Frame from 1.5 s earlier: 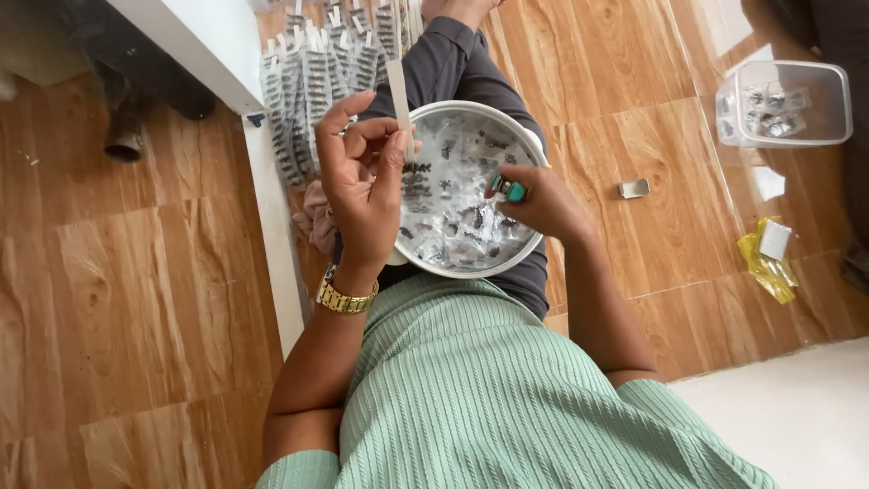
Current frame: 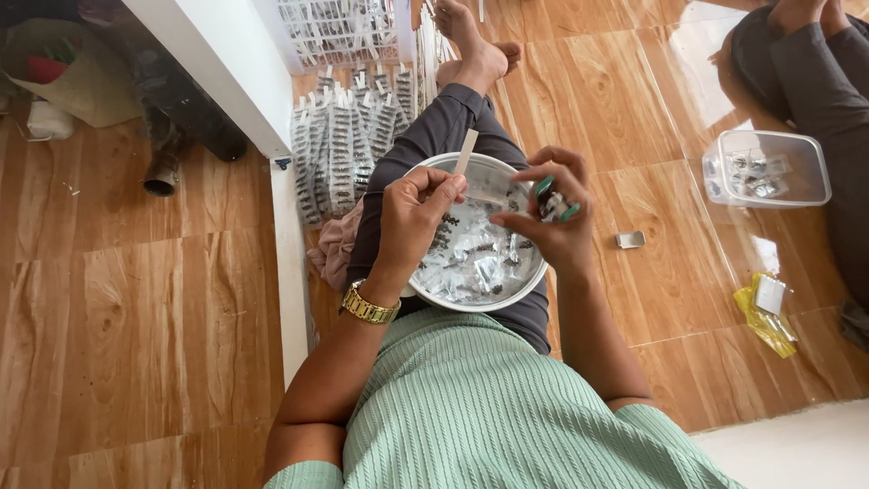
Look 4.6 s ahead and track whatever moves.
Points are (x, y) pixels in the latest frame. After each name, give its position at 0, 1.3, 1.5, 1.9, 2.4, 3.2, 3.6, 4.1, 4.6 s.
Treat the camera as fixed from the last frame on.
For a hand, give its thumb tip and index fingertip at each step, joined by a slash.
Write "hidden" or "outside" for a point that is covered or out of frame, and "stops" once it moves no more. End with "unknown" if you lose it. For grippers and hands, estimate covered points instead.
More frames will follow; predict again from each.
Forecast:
small green stapler: (553, 201) (542, 196) (544, 201) (551, 195) (551, 192) (530, 187) (535, 196) (512, 208) (512, 208)
white card strip with attached packets: (452, 190) (479, 194) (481, 196) (489, 194) (486, 194) (476, 197) (486, 204) stops
small clear packet of dark bits: (494, 192) (475, 195) (476, 197) (478, 196) (482, 199) (479, 205) (487, 210) stops
left hand: (463, 178)/(464, 191) (477, 193)/(488, 173) (479, 196)/(488, 160) (483, 203)/(445, 133) (490, 203)/(484, 197) (480, 199)/(476, 196) (493, 210)/(486, 205) stops
right hand: (485, 217)/(514, 177) (480, 198)/(499, 200) (473, 204)/(495, 205) (487, 193)/(508, 199) (490, 191)/(510, 197) (520, 207)/(505, 186) (521, 227)/(522, 186) (495, 240)/(504, 203) (493, 237)/(501, 205)

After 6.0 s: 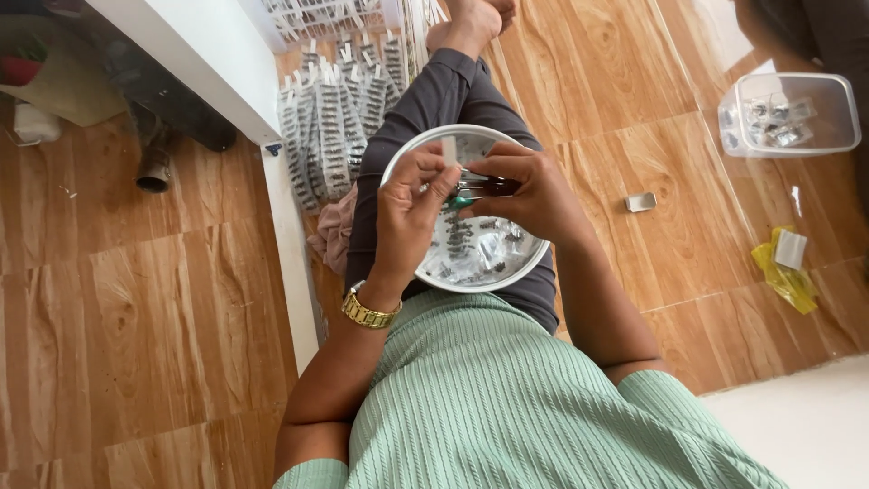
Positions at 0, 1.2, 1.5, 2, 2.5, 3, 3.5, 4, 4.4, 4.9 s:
small green stapler: (475, 190) (510, 160) (538, 157) (540, 167) (553, 155) (550, 172) (511, 170) (534, 169) (541, 171) (564, 159)
white card strip with attached packets: (455, 204) (408, 198) (427, 197) (440, 203) (465, 198) (447, 199) (454, 196) (469, 182) stops
small clear packet of dark bits: hidden hidden (494, 181) (500, 186) (507, 185) (484, 179) (463, 179) (459, 176) (461, 177) (475, 180)
left hand: (456, 171)/(453, 167) (404, 178)/(421, 169) (452, 199)/(443, 159) (463, 178)/(463, 182) (497, 199)/(493, 167) (471, 177)/(473, 177) (443, 162)/(481, 156) (471, 186)/(462, 161) (478, 192)/(454, 166) (461, 167)/(457, 167)
right hand: (460, 215)/(463, 176) (484, 174)/(492, 180) (506, 173)/(511, 177) (509, 185)/(516, 187) (520, 167)/(526, 176) (489, 181)/(499, 174) (455, 187)/(466, 183) (471, 168)/(489, 182) (477, 169)/(496, 183) (494, 161)/(508, 174)

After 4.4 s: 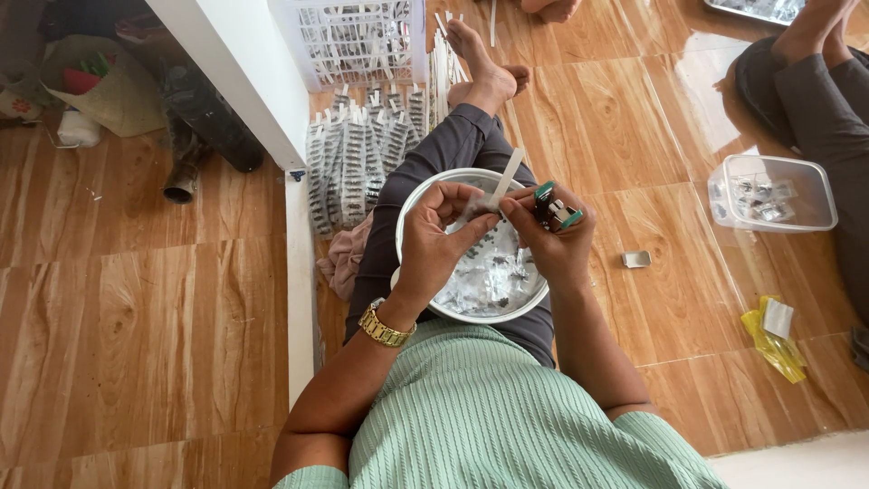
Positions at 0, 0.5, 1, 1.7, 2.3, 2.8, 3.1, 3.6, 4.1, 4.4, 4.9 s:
small green stapler: (555, 208) (578, 198) (561, 191) (562, 190) (568, 203) (571, 208) (569, 207) (560, 191) (542, 208) (539, 217) (535, 224)
white card strip with attached packets: (492, 209) (495, 205) (505, 204) (514, 209) (522, 212) (521, 219) (519, 218) (509, 216) (508, 219) stops
small clear packet of dark bits: (485, 206) (500, 207) (505, 209) (505, 211) (513, 216) (511, 221) (511, 222) (514, 219) (512, 217) (507, 217) (501, 223)
left hand: (499, 220)/(480, 196) (490, 195)/(485, 196) (498, 200)/(497, 194) (518, 219)/(508, 211) (520, 215)/(514, 221) (522, 229)/(516, 229) (520, 228)/(514, 230) (509, 220)/(506, 222) (510, 222)/(505, 218) (508, 225)/(504, 219) (509, 233)/(502, 229)
right hand: (499, 202)/(515, 215) (517, 195)/(527, 207) (503, 198)/(518, 200) (511, 199)/(532, 206) (513, 204)/(535, 213) (517, 208)/(539, 216) (516, 207)/(537, 217) (577, 189)/(546, 178) (538, 229)/(535, 195) (529, 238)/(526, 202) (518, 246)/(520, 211)

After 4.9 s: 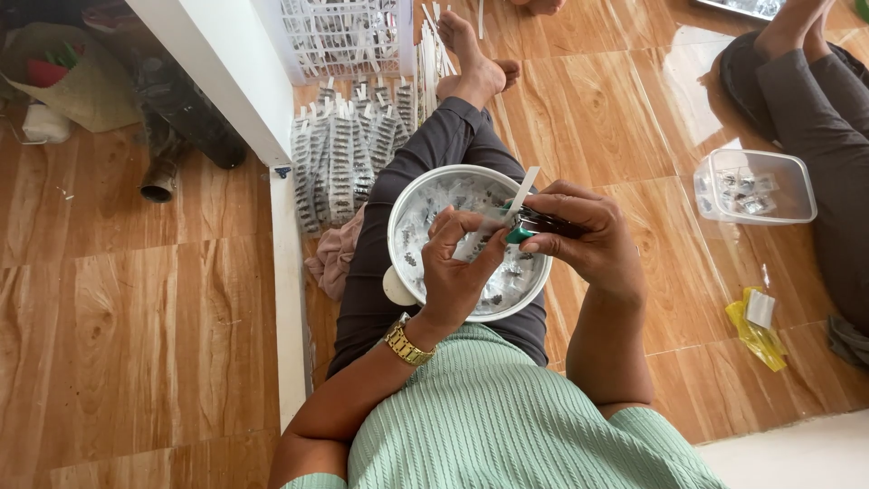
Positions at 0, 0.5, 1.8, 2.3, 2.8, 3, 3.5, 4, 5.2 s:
small green stapler: (535, 224) (562, 195) (556, 203) (557, 210) (568, 210) (570, 209) (580, 202) (591, 201) (565, 209)
white card strip with attached packets: (508, 223) (502, 219) (509, 222) (511, 223) (516, 224) (517, 225) (523, 218) stops
small clear packet of dark bits: (500, 223) (507, 220) (500, 219) (508, 222) (517, 223) (520, 223) (524, 216) (533, 212) (532, 215)
left hand: (509, 233)/(501, 229) (505, 227)/(501, 223) (513, 232)/(505, 227) (513, 221)/(507, 223) (511, 218)/(511, 214) (511, 219)/(510, 217) (518, 211)/(518, 207) (536, 217)/(529, 209) (532, 223)/(521, 221)
right hand: (518, 246)/(520, 210) (520, 215)/(528, 210) (512, 221)/(525, 215) (517, 217)/(526, 222) (530, 214)/(540, 222) (536, 213)/(543, 219) (531, 211)/(543, 213) (536, 204)/(551, 206) (564, 229)/(551, 201)

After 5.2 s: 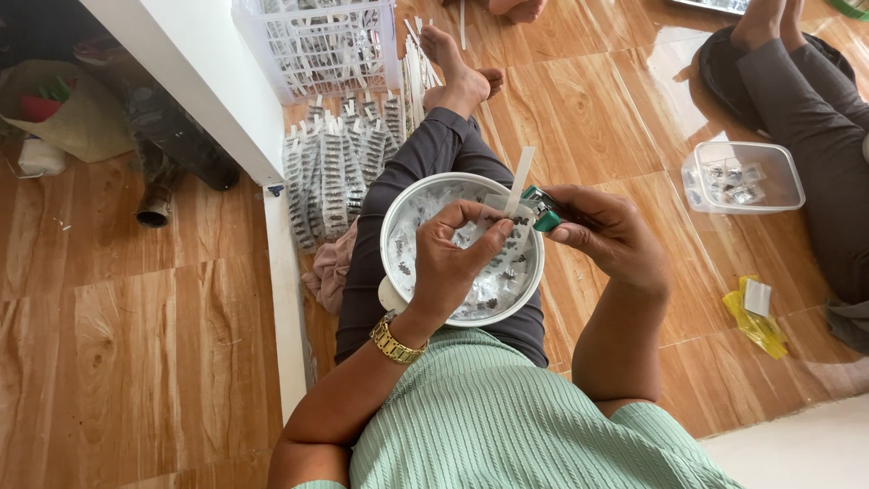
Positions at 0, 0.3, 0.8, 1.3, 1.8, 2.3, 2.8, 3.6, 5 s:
small green stapler: (546, 209) (545, 214) (558, 197) (565, 193) (550, 219) (533, 226) (532, 226) (528, 237) (495, 230)
white card strip with attached packets: (509, 217) (511, 218) (512, 221) (513, 223) (512, 223) (512, 227) (513, 227) (518, 237) (449, 211)
left hand: (513, 225)/(503, 223) (516, 228)/(507, 225) (516, 230)/(506, 226) (518, 235)/(508, 230) (516, 235)/(505, 231) (516, 239)/(503, 234) (514, 242)/(502, 238) (522, 251)/(520, 212) (445, 193)/(433, 185)
right hand: (545, 229)/(531, 203) (537, 236)/(529, 206) (529, 234)/(537, 206) (528, 218)/(538, 205) (539, 244)/(533, 221) (530, 248)/(521, 218) (524, 247)/(522, 222) (524, 254)/(521, 221) (485, 246)/(495, 231)

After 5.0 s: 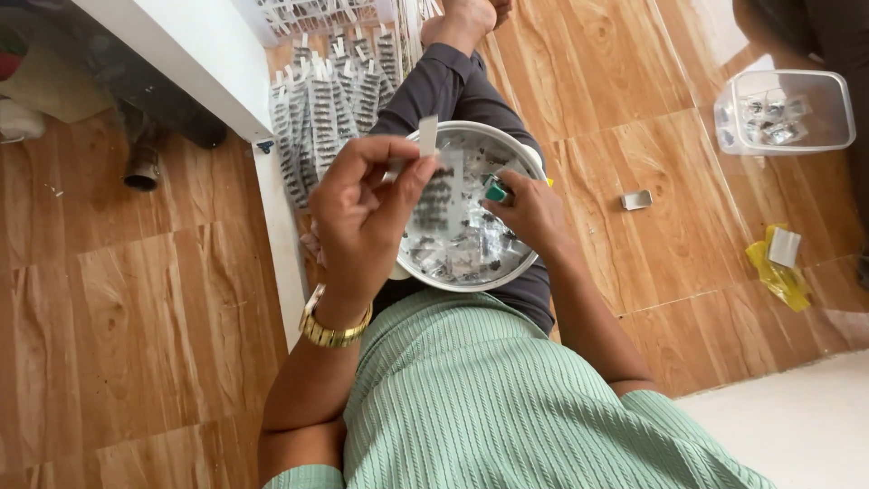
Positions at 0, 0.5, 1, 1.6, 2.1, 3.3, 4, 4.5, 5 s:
small green stapler: (498, 190) (527, 160) (521, 170) (513, 175) (580, 167) (564, 176) (556, 186) (567, 168) (579, 164)
white card strip with attached packets: (433, 187) (422, 205) (432, 215) (432, 217) (442, 206) (469, 197) (482, 198) (494, 193) (501, 187)
small clear packet of dark bits: hidden hidden hidden hidden (504, 193) (491, 195) (480, 200) (483, 189) (496, 184)
left hand: (427, 166)/(414, 156) (397, 161)/(424, 154) (426, 173)/(434, 170) (432, 181)/(432, 179) (446, 182)/(454, 171) (483, 196)/(480, 198) (482, 210)/(476, 163) (505, 204)/(492, 188) (509, 183)/(501, 184)
right hand: (487, 208)/(498, 191) (496, 172)/(503, 175) (492, 186)/(490, 181) (484, 189)/(486, 183) (510, 181)/(526, 171) (490, 190)/(505, 169) (479, 201)/(498, 187) (497, 179)/(518, 169) (502, 170)/(525, 163)

